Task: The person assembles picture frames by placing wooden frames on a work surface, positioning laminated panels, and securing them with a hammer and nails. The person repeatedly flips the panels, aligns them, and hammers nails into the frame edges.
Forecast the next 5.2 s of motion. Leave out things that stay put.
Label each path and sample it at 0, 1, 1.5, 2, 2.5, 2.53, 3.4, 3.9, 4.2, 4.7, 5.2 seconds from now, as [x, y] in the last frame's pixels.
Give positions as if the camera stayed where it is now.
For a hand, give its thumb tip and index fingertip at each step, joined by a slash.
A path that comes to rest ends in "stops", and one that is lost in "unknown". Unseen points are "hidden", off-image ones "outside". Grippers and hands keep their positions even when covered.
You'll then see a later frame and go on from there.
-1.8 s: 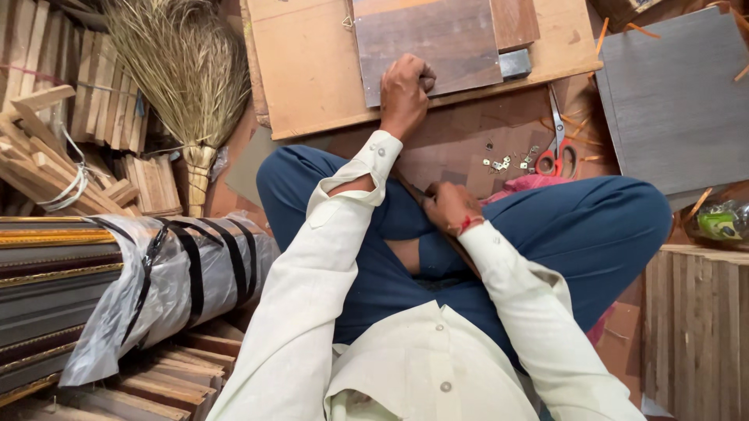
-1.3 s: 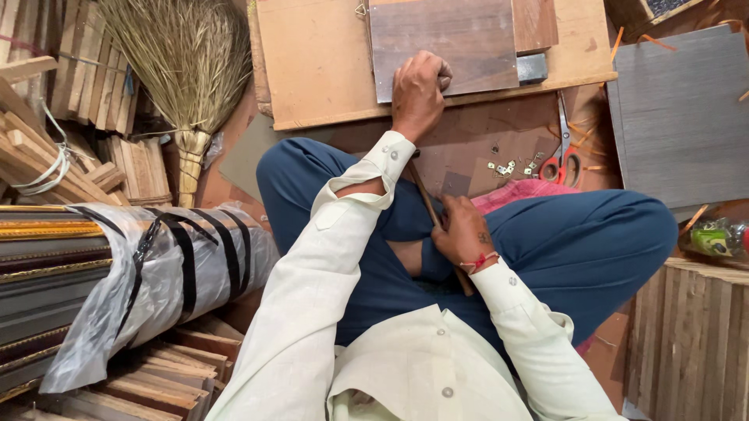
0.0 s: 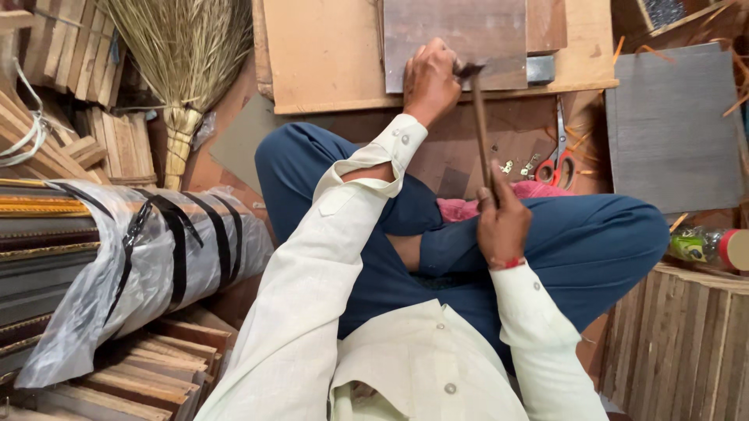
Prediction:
wooden-handled hammer: [482, 138] [493, 125] [536, 101] [493, 122] [480, 181] [470, 191] [439, 219] stops
brown and orange striped framed panel: [456, 35] [457, 29] [456, 37] [457, 25] [457, 18] [456, 18] [522, 43] [453, 90] [332, 195] hidden hidden
left hand: [450, 74]/[456, 73] [427, 66]/[409, 61] [427, 65]/[410, 67] [428, 69]/[412, 68] [427, 66]/[416, 66] [421, 62]/[414, 64] [328, 73]/[348, 60] [268, 67]/[281, 53] [225, 58]/[260, 38] [372, 136]/[365, 128] [366, 153]/[365, 140]
right hand: [485, 190]/[497, 162] [500, 179]/[509, 152] [518, 181]/[533, 156] [497, 183]/[505, 160] [479, 217]/[471, 212] [472, 219]/[463, 213] [699, 129]/[718, 84] [613, 56]/[572, 62] unknown

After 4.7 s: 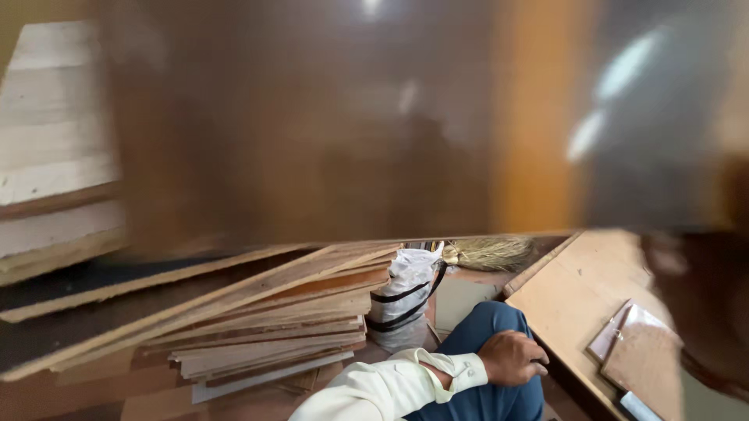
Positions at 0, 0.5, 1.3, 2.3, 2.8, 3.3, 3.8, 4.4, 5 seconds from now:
brown and orange striped framed panel: [421, 117] [293, 92] hidden hidden hidden hidden hidden hidden hidden
rectangular wooden frame: hidden hidden outside [698, 384] [671, 389] [672, 377] [678, 381] [670, 380] [662, 379]
left hand: [544, 373]/[542, 365] [537, 374]/[542, 368] [591, 392]/[599, 381] [598, 358]/[600, 358] [598, 359]/[592, 351] [568, 337]/[570, 322] [565, 341]/[556, 330] [562, 337]/[555, 329] [566, 344]/[560, 337]
right hand: [744, 186]/[646, 174] [523, 144]/[521, 133] outside [633, 407]/[646, 394] outside outside outside outside outside

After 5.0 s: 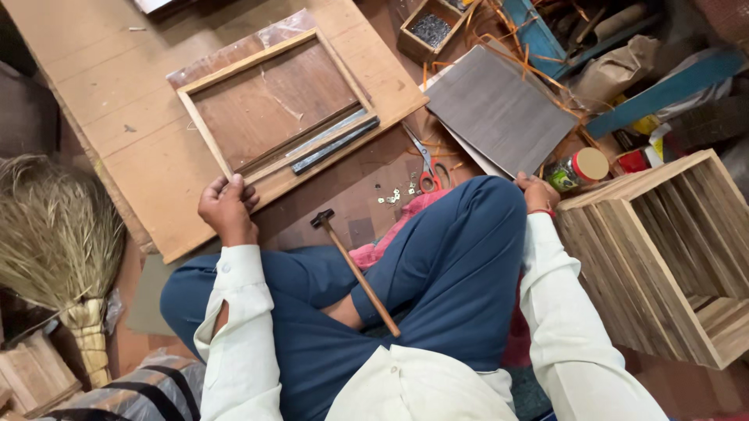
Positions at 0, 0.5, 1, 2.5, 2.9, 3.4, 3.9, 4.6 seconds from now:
rectangular wooden frame: [276, 111] [271, 112] [280, 115] hidden hidden hidden [198, 113] [198, 113]
grey wood-grain laminate panel: [501, 110] [515, 111] [485, 30] [279, 103] [264, 102] [264, 102] [256, 77] [315, 156]
left hand: [236, 177]/[229, 176] [238, 175]/[230, 173] [241, 174]/[239, 168] [229, 181]/[215, 168] [218, 185]/[206, 171] [219, 181]/[213, 165] [242, 127]/[233, 121] [220, 97]/[183, 74]
right hand: [520, 167]/[526, 165] [544, 162]/[547, 164] [538, 113]/[542, 110] [374, 126]/[372, 119] [361, 127]/[359, 120] [366, 122]/[363, 115] [362, 118]/[365, 107] [401, 83]/[397, 74]

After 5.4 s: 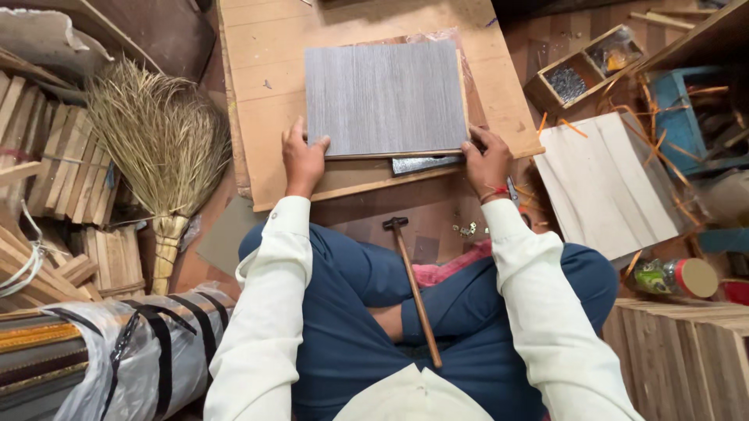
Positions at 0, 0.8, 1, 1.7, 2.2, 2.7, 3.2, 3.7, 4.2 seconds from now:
grey wood-grain laminate panel: [385, 99] [386, 98] [386, 99] [388, 99] [389, 126] [390, 138] [380, 142] [383, 115] [385, 107]
left hand: [327, 138]/[299, 115] [320, 160]/[313, 140] [321, 160]/[315, 138] [324, 157]/[318, 137] [324, 156]/[317, 136] [323, 155]/[316, 137] [419, 240]/[421, 238] [423, 241]/[424, 240] [438, 131]/[443, 130]
right hand: [463, 145]/[471, 126] [458, 154]/[465, 143] stops

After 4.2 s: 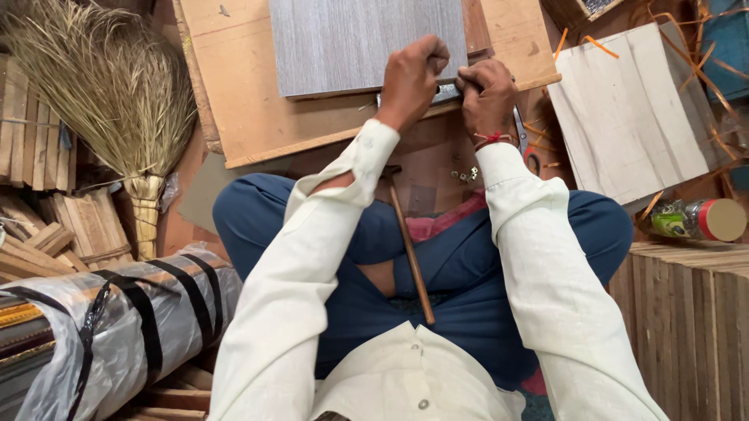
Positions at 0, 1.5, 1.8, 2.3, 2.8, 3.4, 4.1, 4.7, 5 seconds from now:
wooden-handled hammer: [408, 246] [476, 125] [484, 116] [486, 114] [476, 116] [469, 128] [474, 132] [453, 135] [452, 138]
grey wood-grain laminate panel: [369, 33] [370, 34] [370, 34] [370, 34] [370, 34] [370, 34] [377, 26] [404, 48] [401, 85]
left hand: [433, 61]/[438, 59] [449, 71]/[457, 72] [450, 70]/[457, 72] [436, 67]/[441, 67] [441, 65]/[444, 65] [442, 67]/[446, 66] [324, 99]/[321, 83] [366, 103]/[363, 92] [362, 98]/[361, 86]
right hand: [463, 80]/[464, 71] [478, 182]/[491, 158] [484, 180]/[497, 157] [486, 182]/[494, 164] [486, 185]/[484, 161] [477, 176]/[473, 183] [474, 169]/[474, 168] [462, 176]/[459, 175] [460, 177]/[457, 183]

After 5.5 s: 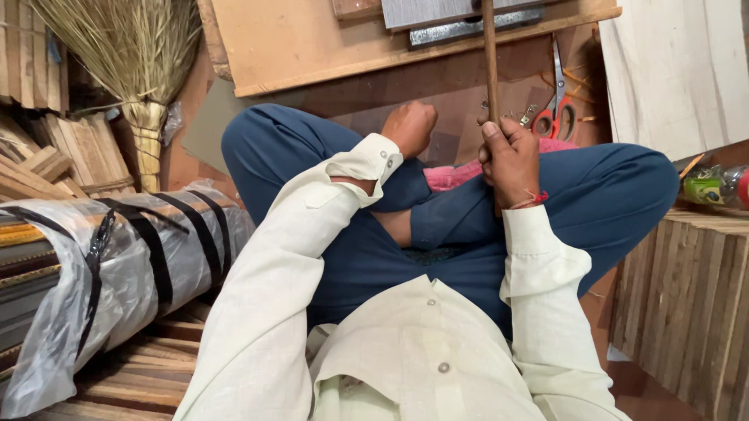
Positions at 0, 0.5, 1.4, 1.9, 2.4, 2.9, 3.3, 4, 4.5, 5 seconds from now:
wooden-handled hammer: [491, 76] [488, 75] [471, 78] [475, 77] [481, 77] [481, 75] [470, 82] [468, 89] [490, 59] [484, 67]
grey wood-grain laminate panel: [462, 9] [462, 9] [462, 9] [462, 9] [462, 9] [462, 9] [462, 9] outside outside outside
left hand: [422, 129]/[423, 128] [423, 130]/[424, 127] [427, 89]/[435, 79] [383, 11]/[384, 6] [417, 17]/[418, 19] [421, 27]/[423, 26] [421, 26]/[424, 22] [408, 34]/[409, 15] [409, 32]/[411, 23] [410, 35]/[412, 24]
right hand: [488, 124]/[478, 123] [484, 124]/[472, 122] [472, 128]/[463, 126] [478, 130]/[468, 125] [481, 129]/[472, 127] [481, 144]/[480, 134] [479, 149]/[485, 123] [478, 148]/[479, 138] [493, 140]/[503, 113] [486, 142]/[489, 126]

